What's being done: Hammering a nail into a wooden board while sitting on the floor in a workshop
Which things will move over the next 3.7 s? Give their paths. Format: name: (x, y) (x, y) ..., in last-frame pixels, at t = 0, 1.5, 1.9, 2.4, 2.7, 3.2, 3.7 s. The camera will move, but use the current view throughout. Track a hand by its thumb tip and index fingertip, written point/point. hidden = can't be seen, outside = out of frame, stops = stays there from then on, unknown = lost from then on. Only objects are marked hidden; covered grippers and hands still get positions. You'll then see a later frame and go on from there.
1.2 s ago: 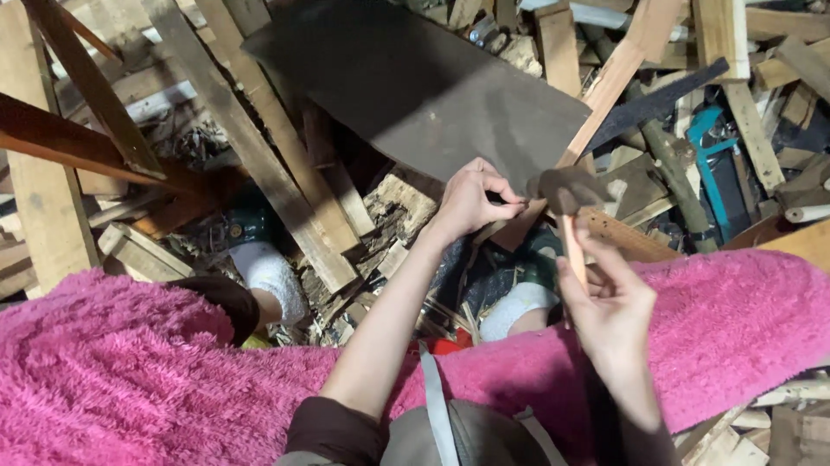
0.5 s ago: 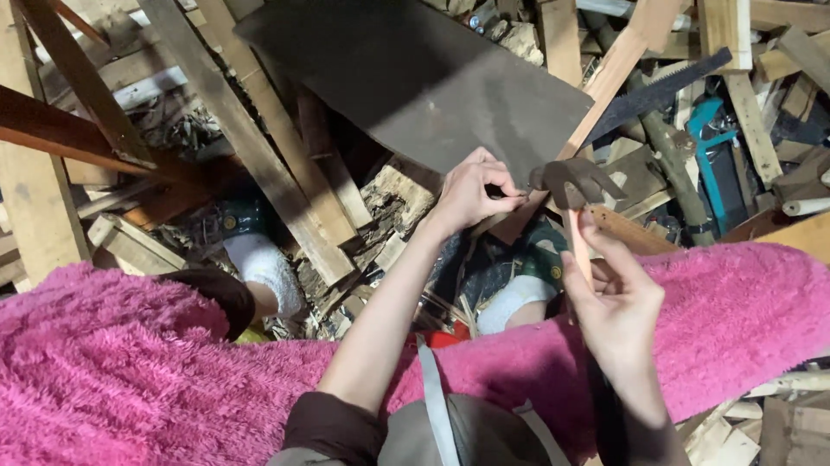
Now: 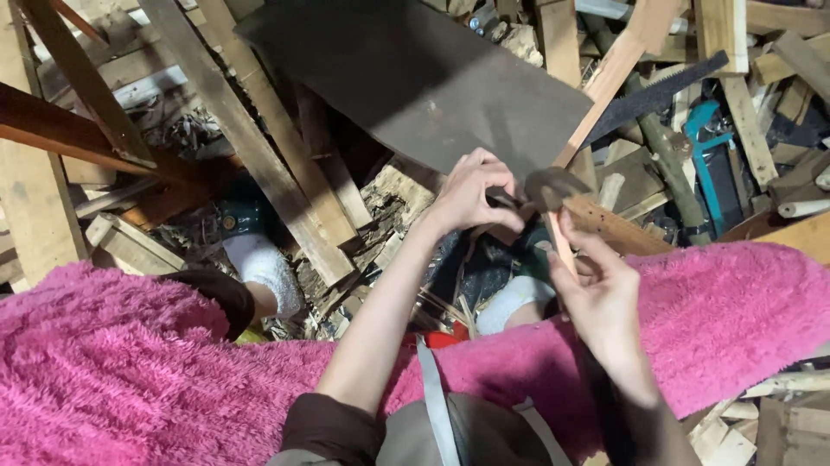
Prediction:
claw hammer with wooden handle and black grip: (562, 241) (592, 240) (577, 243) (576, 245) (567, 237) (603, 239) (619, 239)
left hand: (518, 223)/(512, 200) (516, 211)/(516, 206) (492, 174)/(429, 146) (481, 170)/(479, 175) (477, 173)/(475, 172) (473, 175)/(484, 184) (473, 175)/(486, 183)
right hand: (555, 260)/(567, 231) (583, 253)/(598, 223) (571, 252)/(571, 239) (561, 252)/(572, 225) (559, 247)/(561, 228) (590, 241)/(592, 199) (603, 239)/(641, 178)

